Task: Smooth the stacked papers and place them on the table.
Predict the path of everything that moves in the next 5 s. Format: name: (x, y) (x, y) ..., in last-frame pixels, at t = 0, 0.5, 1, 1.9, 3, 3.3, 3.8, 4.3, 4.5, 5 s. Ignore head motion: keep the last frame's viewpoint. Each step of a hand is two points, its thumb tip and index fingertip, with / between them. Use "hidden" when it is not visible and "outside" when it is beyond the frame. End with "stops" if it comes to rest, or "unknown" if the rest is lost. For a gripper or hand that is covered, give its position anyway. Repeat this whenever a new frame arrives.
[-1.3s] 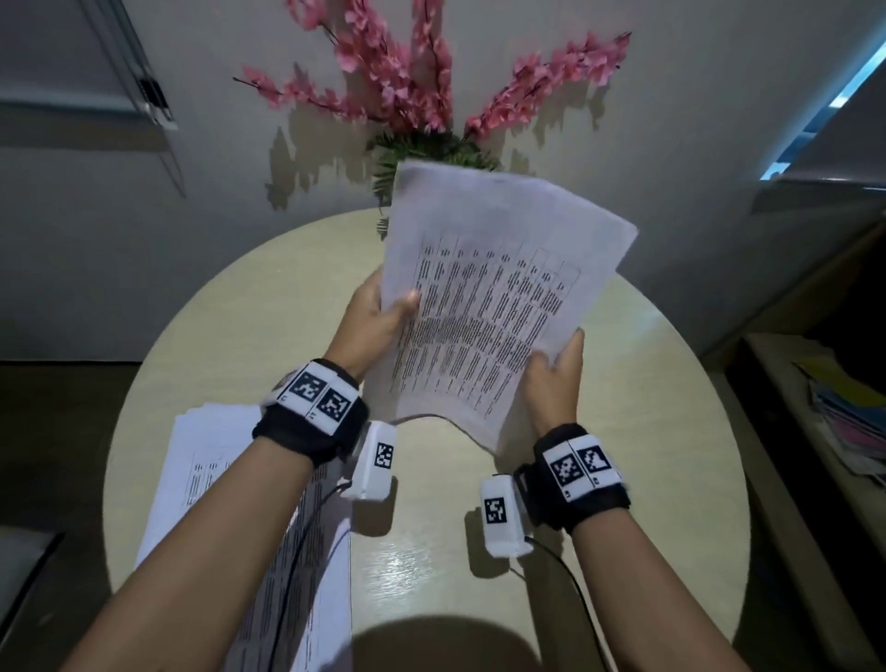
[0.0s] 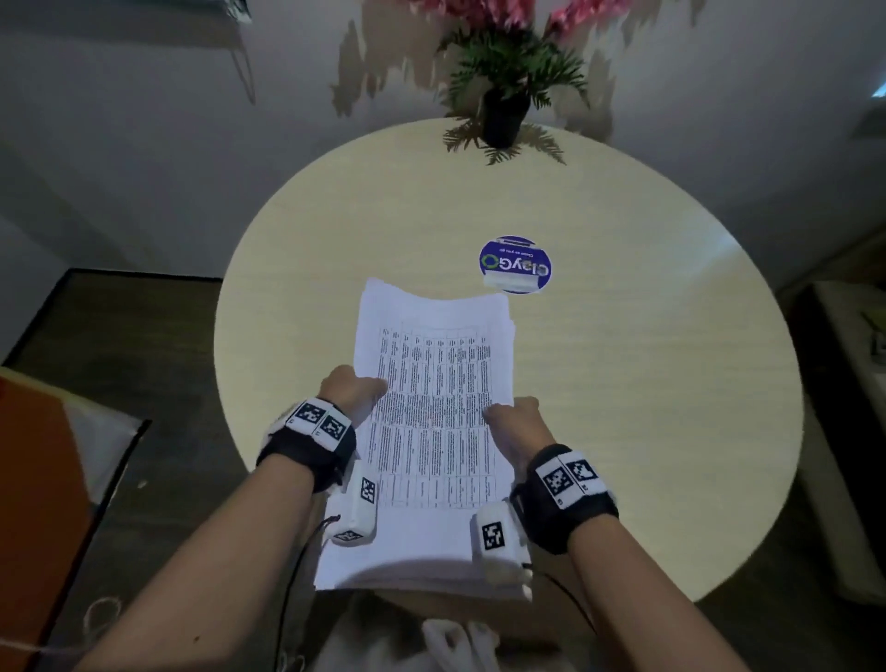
stack of printed papers: (435, 409) (625, 139) (570, 240) (537, 268) (537, 251) (529, 279) (509, 285) (549, 140) (562, 169) (540, 227)
left hand: (380, 389)/(367, 398) (499, 134)/(500, 82) (486, 156)/(484, 134) (476, 214)/(487, 194) (428, 232)/(420, 210) (449, 253)/(433, 235) (431, 259)/(431, 240) (452, 144)/(455, 123) (478, 132)/(471, 113) (468, 222)/(458, 210)
right hand: (494, 415)/(510, 410) (694, 223)/(708, 203) (666, 264)/(702, 235) (545, 159)/(537, 155) (648, 288)/(655, 269) (637, 303)/(647, 282) (534, 245)/(522, 243) (628, 182)/(623, 173) (622, 216)/(640, 191) (559, 290)/(579, 278)

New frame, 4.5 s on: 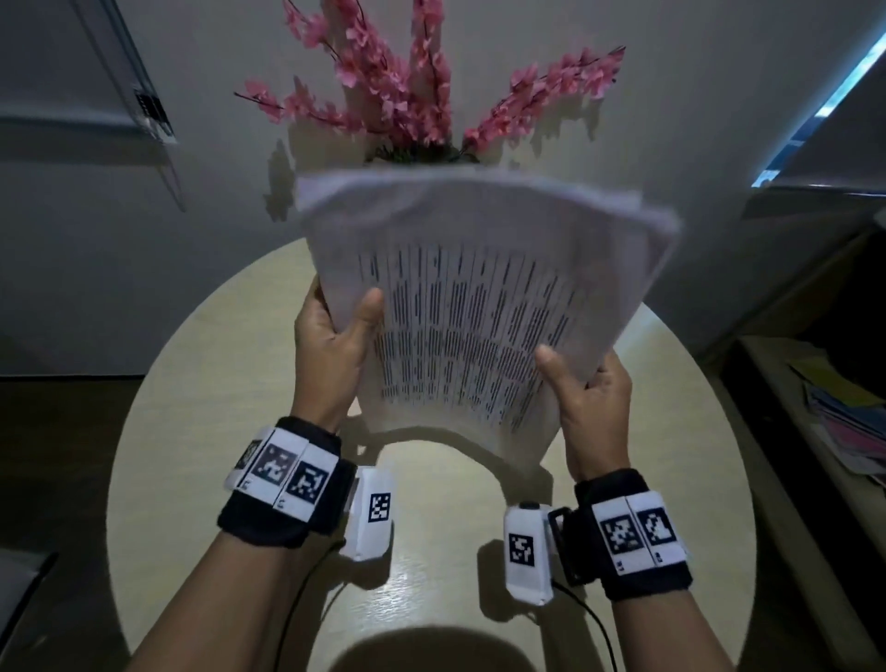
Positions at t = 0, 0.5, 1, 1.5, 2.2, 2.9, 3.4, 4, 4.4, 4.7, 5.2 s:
stack of printed papers: (468, 312) (464, 350) (480, 317) (462, 362) (428, 377) (453, 355) (444, 335) (437, 346) (466, 256) (450, 286) (440, 310)
left hand: (378, 282)/(369, 264) (385, 355)/(378, 337) (378, 384)/(369, 346) (377, 324)/(372, 296) (367, 350)/(370, 328) (392, 399)/(400, 375) (386, 321)/(384, 315) (384, 379)/(390, 345) (396, 330)/(384, 301) (397, 333)/(389, 318) (378, 329)/(375, 323)
right hand: (536, 351)/(548, 330) (489, 412)/(511, 393) (491, 414)/(508, 398) (572, 330)/(645, 272) (461, 356)/(425, 286) (500, 409)/(501, 395) (491, 361)/(499, 349) (482, 395)/(483, 358) (492, 345)/(513, 313) (485, 354)/(486, 344) (482, 357)/(483, 342)

